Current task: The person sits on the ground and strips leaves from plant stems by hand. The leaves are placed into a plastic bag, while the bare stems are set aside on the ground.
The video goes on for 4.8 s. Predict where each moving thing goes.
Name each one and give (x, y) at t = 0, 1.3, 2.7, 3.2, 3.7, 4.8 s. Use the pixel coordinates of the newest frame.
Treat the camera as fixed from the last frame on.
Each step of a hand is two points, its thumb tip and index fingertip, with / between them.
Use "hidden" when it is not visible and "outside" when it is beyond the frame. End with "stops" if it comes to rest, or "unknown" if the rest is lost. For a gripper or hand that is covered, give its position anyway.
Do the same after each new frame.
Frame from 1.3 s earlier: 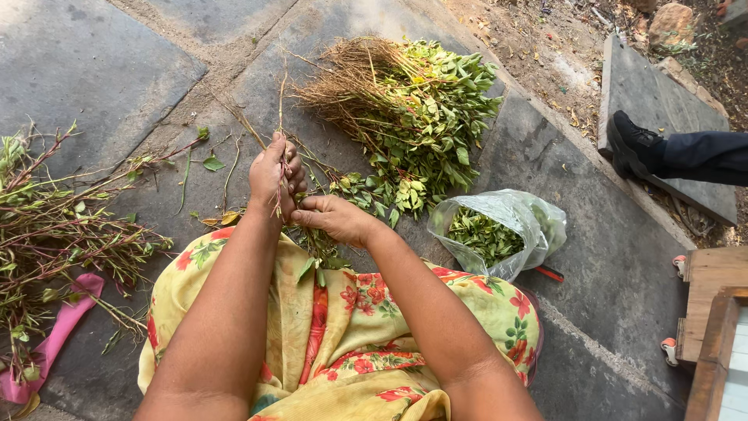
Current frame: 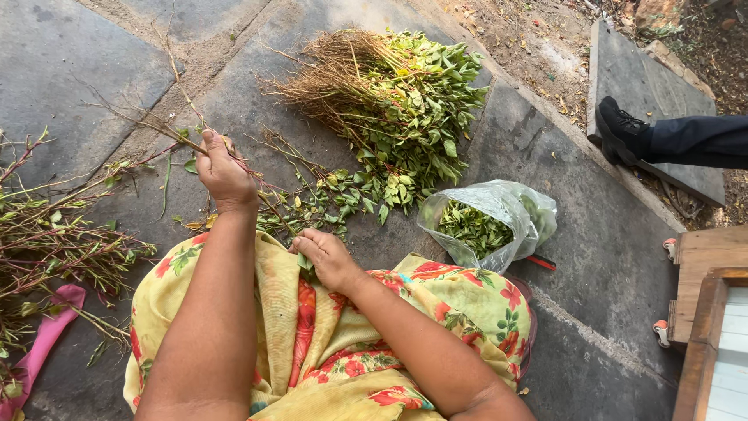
leafy stems with brown roots: (319, 174) (320, 163) (438, 236) (394, 203) (394, 198) (435, 213)
left hand: (194, 119)/(218, 133) (61, 177)/(69, 167) (455, 249)/(439, 187) (381, 188)/(384, 186) (377, 180)/(374, 180) (421, 185)/(406, 179)
right hand: (293, 241)/(291, 252) (323, 168)/(333, 165) (417, 231)/(415, 229) (425, 225)/(419, 215) (415, 228)/(409, 225) (402, 233)/(406, 229)

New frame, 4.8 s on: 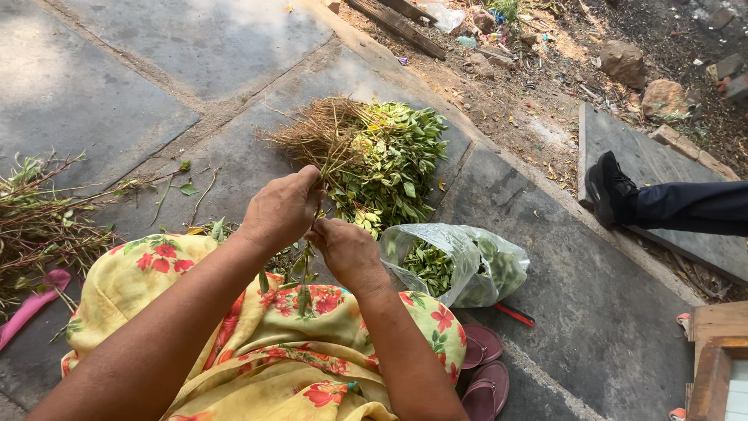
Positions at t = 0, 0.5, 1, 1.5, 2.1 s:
leafy stems with brown roots: (316, 205) (293, 178) (308, 187) (288, 166) (297, 189)
left hand: (320, 189)/(309, 184) (292, 159)/(280, 159) (309, 176)/(299, 172) (288, 144)/(278, 142) (288, 146)/(289, 169)
right hand: (308, 233)/(316, 233) (336, 249)/(329, 251) (296, 244)/(308, 245) (331, 268)/(329, 261) (327, 268)/(320, 273)

